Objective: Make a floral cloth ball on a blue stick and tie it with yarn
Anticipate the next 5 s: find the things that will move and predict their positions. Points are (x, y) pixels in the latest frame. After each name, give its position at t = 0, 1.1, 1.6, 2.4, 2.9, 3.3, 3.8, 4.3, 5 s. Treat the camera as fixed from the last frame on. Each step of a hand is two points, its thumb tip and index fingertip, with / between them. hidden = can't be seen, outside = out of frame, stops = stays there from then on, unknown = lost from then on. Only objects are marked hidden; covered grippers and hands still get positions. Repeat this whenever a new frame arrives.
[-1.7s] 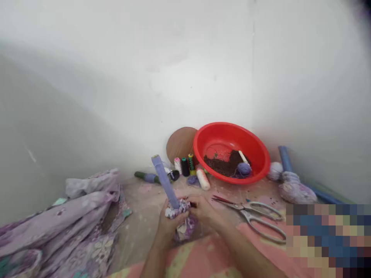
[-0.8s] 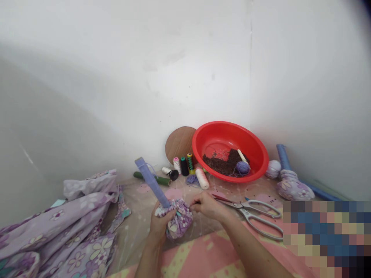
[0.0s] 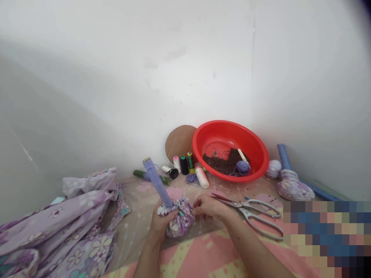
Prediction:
floral cloth ball on a blue stick: (170, 207) (171, 207) (171, 207) (159, 202) (158, 202) (167, 206) (170, 206) (172, 207) (181, 201)
left hand: (178, 211)/(171, 199) (177, 210)/(171, 199) (178, 213)/(173, 201) (165, 203)/(159, 195) (162, 201)/(159, 196) (173, 208)/(168, 198) (175, 211)/(171, 200) (177, 214)/(174, 200) (177, 199)/(179, 191)
right hand: (194, 213)/(194, 213) (200, 184)/(193, 187) (200, 184)/(194, 184) (209, 177)/(207, 179) (213, 174)/(211, 177) (224, 170)/(222, 173) (214, 179)/(207, 170) (197, 212)/(191, 211) (184, 210)/(181, 207)

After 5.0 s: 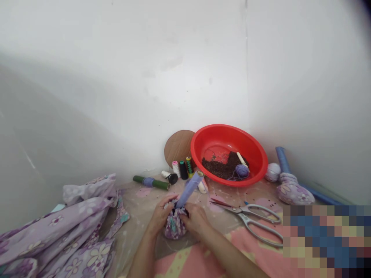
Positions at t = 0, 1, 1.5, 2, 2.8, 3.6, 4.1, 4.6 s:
floral cloth ball on a blue stick: (179, 208) (169, 211) (171, 214) (172, 217) (173, 215) stops
left hand: (175, 205)/(177, 197) (173, 202)/(172, 202) (181, 211)/(177, 207) (184, 213)/(189, 205) (184, 207)/(185, 209) (183, 212)/(184, 210) (183, 215)/(186, 213) (183, 215)/(185, 214)
right hand: (182, 216)/(180, 213) (181, 223)/(185, 221) (182, 216)/(183, 217) (186, 209)/(186, 216) (188, 200)/(187, 207) (202, 188)/(202, 195) (210, 182)/(210, 189) (217, 177)/(217, 184)

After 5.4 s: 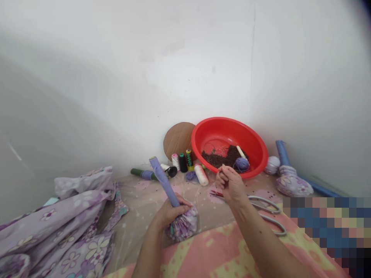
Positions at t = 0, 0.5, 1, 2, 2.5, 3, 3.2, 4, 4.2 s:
left hand: (188, 208)/(190, 207) (187, 202)/(186, 206) (185, 201)/(184, 205) (182, 195)/(182, 204) (183, 198)/(185, 204) (184, 203)/(185, 205) (182, 204)/(184, 203) (185, 199)/(187, 201) (182, 197)/(185, 201)
right hand: (223, 166)/(224, 172) (220, 167)/(219, 173) (212, 178)/(205, 169) (188, 193)/(187, 197) (187, 188)/(190, 195) (188, 189)/(189, 196) (186, 192)/(188, 200) (188, 212)/(182, 208) (188, 212)/(183, 209)

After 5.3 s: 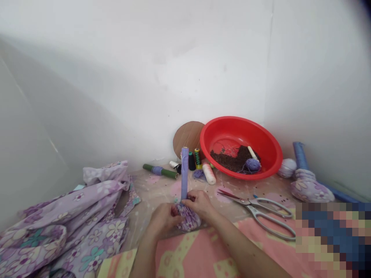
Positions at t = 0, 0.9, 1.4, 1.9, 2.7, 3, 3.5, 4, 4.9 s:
right hand: (184, 200)/(188, 204) (184, 201)/(185, 203) (195, 204)/(187, 202) (186, 199)/(189, 203) (185, 200)/(188, 202) (186, 201)/(188, 201) (185, 200)/(189, 203) (199, 192)/(195, 194) (203, 199)/(199, 201)

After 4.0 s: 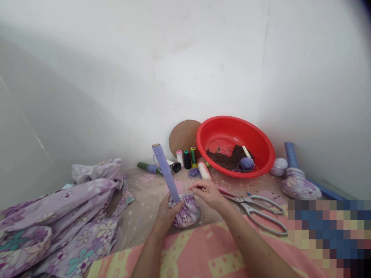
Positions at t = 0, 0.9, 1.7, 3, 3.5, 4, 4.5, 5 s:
right hand: (194, 190)/(191, 192) (199, 198)/(195, 200) (193, 196)/(192, 198) (185, 201)/(182, 205) (188, 198)/(181, 197) (184, 200)/(180, 196) (181, 200)/(181, 195) (180, 199)/(182, 194)

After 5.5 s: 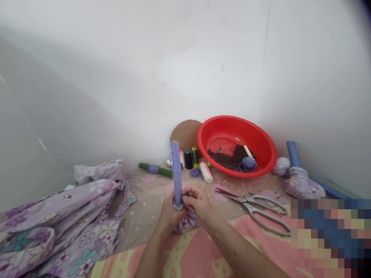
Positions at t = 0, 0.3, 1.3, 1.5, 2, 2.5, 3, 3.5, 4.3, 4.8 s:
floral cloth ball on a blue stick: (179, 202) (178, 202) (175, 207) (175, 207) (172, 206) (172, 205) (172, 205) (170, 205) (178, 202) (184, 200)
left hand: (186, 206)/(185, 198) (186, 206)/(186, 201) (184, 214)/(183, 206) (184, 213)/(182, 206) (181, 212)/(179, 205) (181, 209)/(179, 203) (181, 210)/(178, 204) (179, 210)/(177, 202) (188, 203)/(186, 199) (194, 199)/(189, 196)
right hand: (184, 198)/(186, 193) (181, 199)/(183, 195) (187, 147)/(187, 151) (179, 136)/(180, 142) (178, 163)/(176, 162) (223, 241)/(227, 237) (199, 187)/(200, 191) (168, 178)/(168, 175) (182, 235)/(176, 195) (187, 220)/(180, 197)

